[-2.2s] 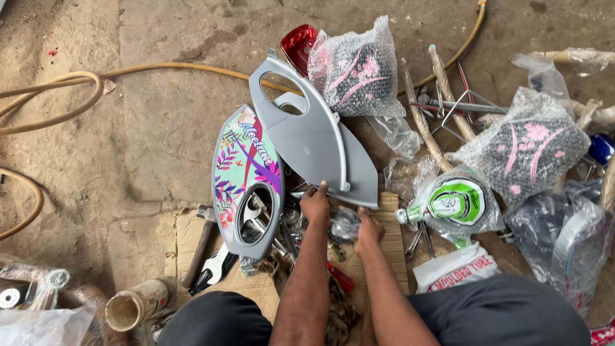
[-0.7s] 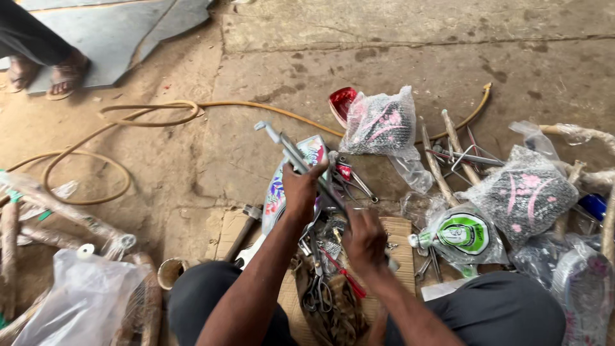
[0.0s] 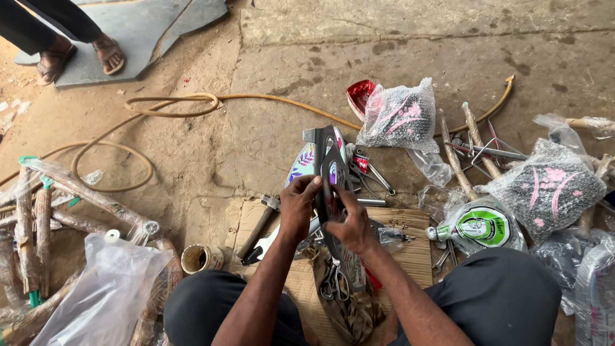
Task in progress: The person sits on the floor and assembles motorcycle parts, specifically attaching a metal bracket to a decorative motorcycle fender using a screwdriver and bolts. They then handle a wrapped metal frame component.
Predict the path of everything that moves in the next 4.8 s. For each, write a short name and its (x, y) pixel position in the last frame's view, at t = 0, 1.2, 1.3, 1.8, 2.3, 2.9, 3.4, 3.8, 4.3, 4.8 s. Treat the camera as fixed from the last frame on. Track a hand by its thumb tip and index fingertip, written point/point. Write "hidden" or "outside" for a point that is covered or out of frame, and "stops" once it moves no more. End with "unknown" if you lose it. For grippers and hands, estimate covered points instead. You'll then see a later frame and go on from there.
gray floral guard panel with oval hole: (332, 183) (349, 159) (339, 170) (333, 170) (331, 163) (367, 153) (367, 158) (337, 144) (322, 138) (286, 132)
plain gray panel with mounting tabs: (317, 178) (310, 156) (324, 170) (313, 180) (319, 171) (301, 170) (296, 180) (298, 221) (339, 243) (330, 230)
left hand: (317, 179)/(319, 181) (323, 163)/(327, 174) (328, 172)/(331, 178) (320, 195)/(334, 188) (307, 170)/(324, 180) (329, 185)/(325, 205) (326, 205)/(318, 200) (339, 223)/(334, 174) (366, 233)/(363, 178) (352, 201)/(342, 163)
right hand: (322, 223)/(324, 185) (358, 202)/(362, 187) (335, 210)/(336, 192) (342, 199)/(338, 190) (337, 189)/(347, 159) (338, 196)/(335, 189) (335, 196)/(330, 192) (344, 222)/(340, 206) (363, 220)/(363, 204) (347, 197)/(349, 186)

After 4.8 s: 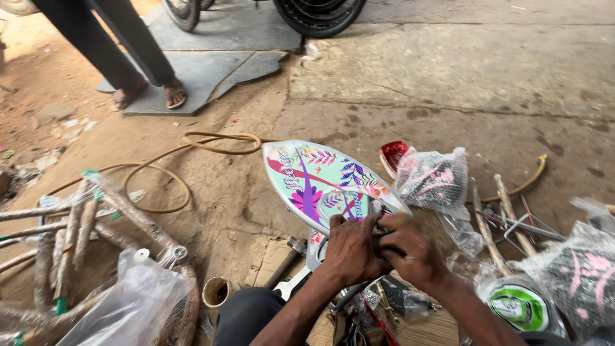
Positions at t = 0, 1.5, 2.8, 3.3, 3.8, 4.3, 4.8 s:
gray floral guard panel with oval hole: (329, 183) (339, 216) (362, 218) (379, 214) (372, 229) (371, 207) (371, 208)
plain gray panel with mounting tabs: (360, 284) (378, 250) (372, 257) hidden hidden hidden (332, 217)
left hand: (385, 258)/(378, 218) (370, 215)/(374, 218) (384, 242)/(376, 224) (381, 256)/(369, 247) (368, 246)/(360, 247) (384, 237)/(371, 239) (373, 235)/(362, 237)
right hand: (381, 253)/(384, 242) (405, 244)/(406, 230) (391, 238)/(391, 229) (382, 243)/(375, 239) (374, 240)/(382, 231) (438, 276)/(438, 272) (432, 291)/(429, 285)

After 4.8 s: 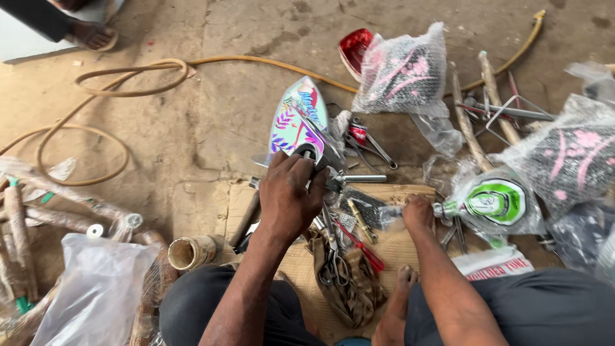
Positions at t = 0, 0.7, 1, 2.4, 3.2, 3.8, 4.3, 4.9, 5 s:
gray floral guard panel with oval hole: (317, 139) (304, 137) (308, 132) (303, 128) (340, 131) (339, 129) (339, 128) (338, 126) (334, 122)
plain gray panel with mounting tabs: (269, 161) (258, 160) (260, 156) (257, 155) (289, 154) (286, 154) (286, 155) hidden hidden
left hand: (324, 173)/(310, 179) (320, 169)/(309, 172) (325, 167)/(314, 171) (321, 162)/(309, 168) (353, 165)/(339, 172) (350, 167)/(338, 176) (348, 168)/(334, 174) (352, 164)/(340, 166) (352, 161)/(341, 165)
right hand: (408, 198)/(405, 192) (369, 153)/(366, 148) (337, 169)/(336, 159) (365, 167)/(363, 153) (410, 218)/(408, 213) (421, 210)/(417, 202) (417, 214)/(412, 211) (418, 167)/(416, 159) (421, 164)/(421, 150)

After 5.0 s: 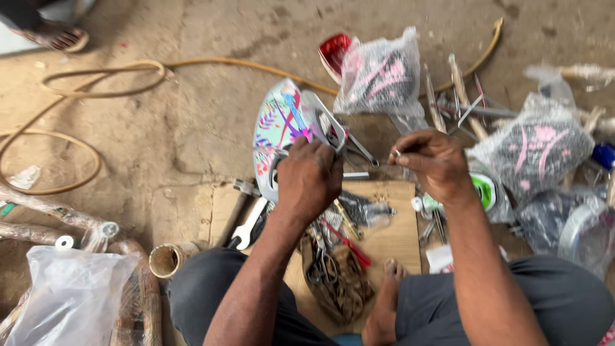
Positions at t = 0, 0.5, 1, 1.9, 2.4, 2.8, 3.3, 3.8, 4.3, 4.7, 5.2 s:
gray floral guard panel with oval hole: (322, 120) (315, 120) (332, 133) (347, 129) (346, 129) (346, 130) (346, 130) (344, 128) (341, 128) (337, 128) (329, 127)
plain gray panel with mounting tabs: hidden hidden (282, 156) (296, 150) (295, 150) (295, 150) (294, 150) (292, 150) (291, 151) (287, 153) (277, 152)
small clear hardware bag: (377, 213) (377, 213) (377, 213) (355, 205) stops
small silver bolt: hidden hidden hidden hidden hidden hidden hidden (381, 218) (375, 206) (368, 192) (353, 163)
left hand: (340, 158)/(329, 162) (334, 160)/(325, 163) (344, 167)/(331, 173) (355, 165)/(344, 170) (356, 165)/(346, 170) (356, 166)/(345, 171) (357, 165)/(346, 169) (357, 166)/(344, 172) (355, 165)/(344, 170) (354, 165)/(342, 169) (342, 161)/(331, 164)
right hand: (405, 160)/(404, 147) (391, 160)/(385, 151) (390, 213)/(387, 208) (361, 223)/(356, 220) (409, 205)/(408, 202) (400, 220)/(399, 215) (396, 217)/(395, 209) (382, 223)/(382, 219) (380, 218)/(376, 215) (388, 182)/(388, 186) (358, 170)/(355, 159)

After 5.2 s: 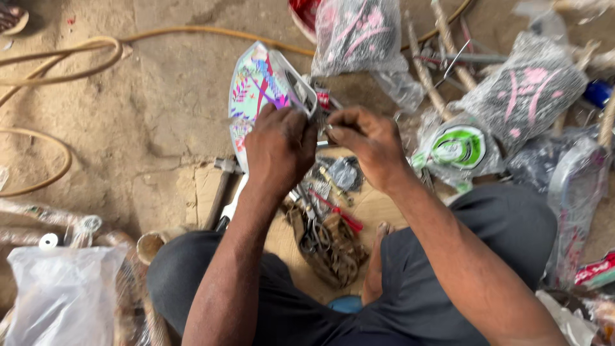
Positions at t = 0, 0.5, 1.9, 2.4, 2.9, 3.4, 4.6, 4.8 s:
gray floral guard panel with oval hole: (296, 88) (267, 92) (270, 85) (275, 86) (271, 80) (265, 80) (278, 83) (278, 84)
plain gray panel with mounting tabs: (242, 122) (208, 118) (219, 122) (220, 121) (227, 116) hidden (229, 116) (229, 117)
red screwdriver: (339, 212) (339, 212) (339, 212) (339, 212) (339, 212) (323, 200) (378, 174) (380, 174)
small silver bolt: (328, 126) (279, 118) (290, 115) hidden hidden hidden (306, 113) (306, 114)
left hand: (315, 126)/(303, 129) (277, 130)/(270, 131) (286, 124)/(279, 129) (295, 128)/(284, 132) (289, 122)/(281, 127) (287, 119)/(284, 127) (298, 121)/(296, 122) (300, 121)/(296, 122)
right hand: (334, 133)/(330, 122) (286, 125)/(284, 113) (297, 120)/(297, 118) (301, 121)/(304, 123) (295, 119)/(302, 117) (328, 215)/(333, 206) (397, 214)/(401, 165) (405, 211)/(402, 162)

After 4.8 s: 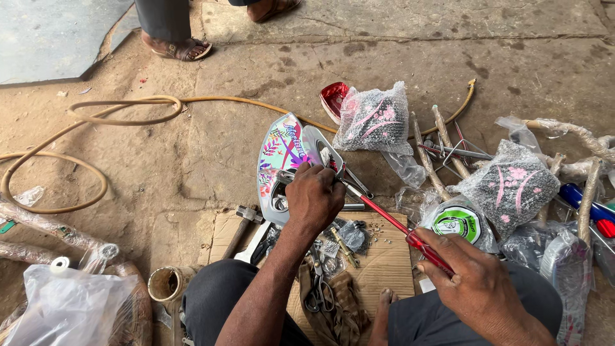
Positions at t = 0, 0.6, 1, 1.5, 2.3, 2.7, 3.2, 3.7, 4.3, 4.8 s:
red screwdriver: (404, 231) (406, 218) (405, 218) (396, 216) (397, 204) (399, 209) (404, 204) (401, 205) (405, 208) (406, 202)
small silver bolt: (340, 179) (342, 180) (333, 176) (329, 172) (330, 175) stops
left hand: (335, 184)/(331, 185) (337, 184)/(331, 186) (330, 181)/(323, 185) stops
right hand: (419, 270)/(418, 226) (427, 242)/(435, 214) (424, 235)/(428, 216) (415, 235)/(414, 207) (424, 220)/(424, 198) (425, 226)/(423, 203) (429, 201)/(435, 188) (423, 221)/(424, 204) (423, 225)/(423, 202) (420, 210)/(426, 194)

